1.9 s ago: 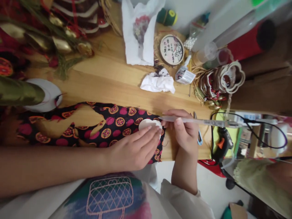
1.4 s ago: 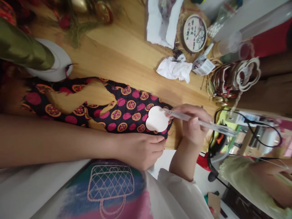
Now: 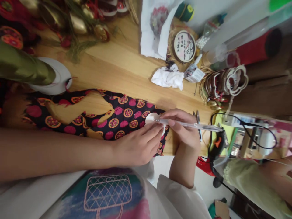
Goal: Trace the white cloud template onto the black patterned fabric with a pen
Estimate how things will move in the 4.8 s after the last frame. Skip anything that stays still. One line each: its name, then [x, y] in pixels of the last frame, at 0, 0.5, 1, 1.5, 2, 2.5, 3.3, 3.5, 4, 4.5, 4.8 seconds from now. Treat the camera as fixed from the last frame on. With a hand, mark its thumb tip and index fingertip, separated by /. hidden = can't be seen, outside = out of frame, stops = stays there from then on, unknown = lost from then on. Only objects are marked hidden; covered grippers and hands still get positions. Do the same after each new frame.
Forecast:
clear plastic pen: [188, 125] [208, 105] [194, 103] [196, 106] [199, 112] [196, 117] [195, 115] [195, 115] [196, 116] stops
left hand: [160, 148]/[163, 134] [156, 146]/[161, 135] [158, 145]/[162, 134] [157, 145]/[161, 134] [156, 140]/[163, 130] [158, 138]/[161, 130] stops
right hand: [167, 121]/[163, 119] [179, 107]/[178, 107] [167, 111]/[164, 112] [171, 112]/[168, 112] [175, 114]/[171, 114] [176, 118]/[171, 116] [176, 117]/[171, 115] [177, 117]/[171, 115] [177, 118]/[172, 116] [177, 118]/[172, 117] [178, 119]/[174, 119]

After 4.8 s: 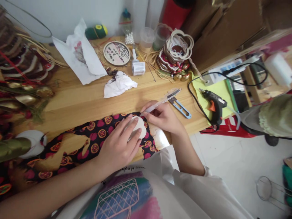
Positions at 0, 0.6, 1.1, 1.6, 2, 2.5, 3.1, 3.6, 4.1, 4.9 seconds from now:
clear plastic pen: [160, 102] [164, 112] [167, 110] [168, 111] [171, 111] [169, 112] [171, 113] [174, 118] stops
left hand: [139, 139]/[141, 131] [138, 139]/[141, 132] [139, 140]/[141, 131] [142, 145]/[142, 129] [144, 148]/[143, 129] [148, 153]/[144, 126] stops
right hand: [143, 114]/[142, 116] [145, 119]/[142, 117] [147, 118]/[144, 117] [148, 118]/[144, 117] [148, 118]/[145, 119] [149, 117]/[145, 117] [150, 118]/[148, 119] [151, 124]/[149, 123] [150, 124]/[148, 124] [149, 126]/[147, 124]

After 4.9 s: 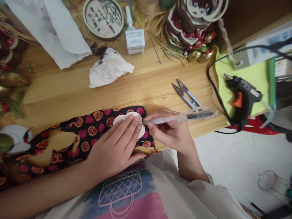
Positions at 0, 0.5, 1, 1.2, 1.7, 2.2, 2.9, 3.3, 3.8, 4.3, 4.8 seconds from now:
clear plastic pen: [180, 118] [180, 118] [180, 115] [180, 115] [179, 116] [180, 119] [177, 116] [177, 116] [177, 120] [176, 118] [172, 110]
right hand: [147, 126]/[145, 124] [147, 126]/[144, 124] [148, 122]/[145, 120] [148, 121]/[145, 120] [148, 121]/[144, 120] [147, 124]/[144, 122] [148, 123]/[145, 123] [148, 122]/[145, 121] [148, 121]/[143, 119] [147, 120]/[143, 116] [146, 117]/[142, 116]

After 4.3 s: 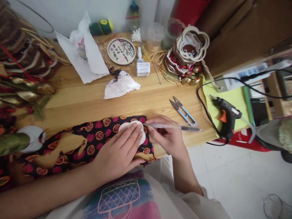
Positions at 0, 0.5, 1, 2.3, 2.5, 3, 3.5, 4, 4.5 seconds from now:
clear plastic pen: [172, 127] [169, 121] [183, 122] [170, 131] [170, 132] [173, 134] [171, 135] stops
black fruit-patterned fabric strip: [88, 142] [88, 142] [87, 146] [93, 148] stops
left hand: [145, 157]/[143, 133] [145, 159]/[142, 133] [144, 160]/[142, 133] [132, 142]/[138, 135] [132, 140]/[140, 135] [130, 140]/[141, 134] [131, 140]/[141, 135] [130, 140]/[139, 136] [132, 140]/[138, 137]
right hand: [148, 128]/[145, 125] [148, 126]/[144, 124] [159, 122]/[158, 115] [152, 133]/[150, 134] [152, 134]/[150, 135] [153, 136]/[152, 136] stops

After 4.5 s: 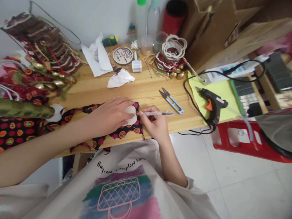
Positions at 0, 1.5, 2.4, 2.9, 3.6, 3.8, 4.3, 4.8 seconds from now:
clear plastic pen: [156, 114] [157, 114] [157, 124] stops
right hand: [140, 113]/[141, 115] [142, 114]/[142, 117] [142, 120]/[141, 120] stops

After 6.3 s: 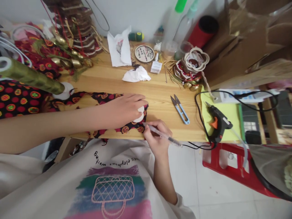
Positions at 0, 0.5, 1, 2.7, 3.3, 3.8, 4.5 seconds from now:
clear plastic pen: [162, 134] [162, 135] [162, 131] [151, 142] [147, 142] stops
right hand: [147, 125]/[145, 126] [147, 125]/[147, 126] [147, 123]/[147, 123] [139, 131]/[136, 127] [136, 130]/[134, 127] stops

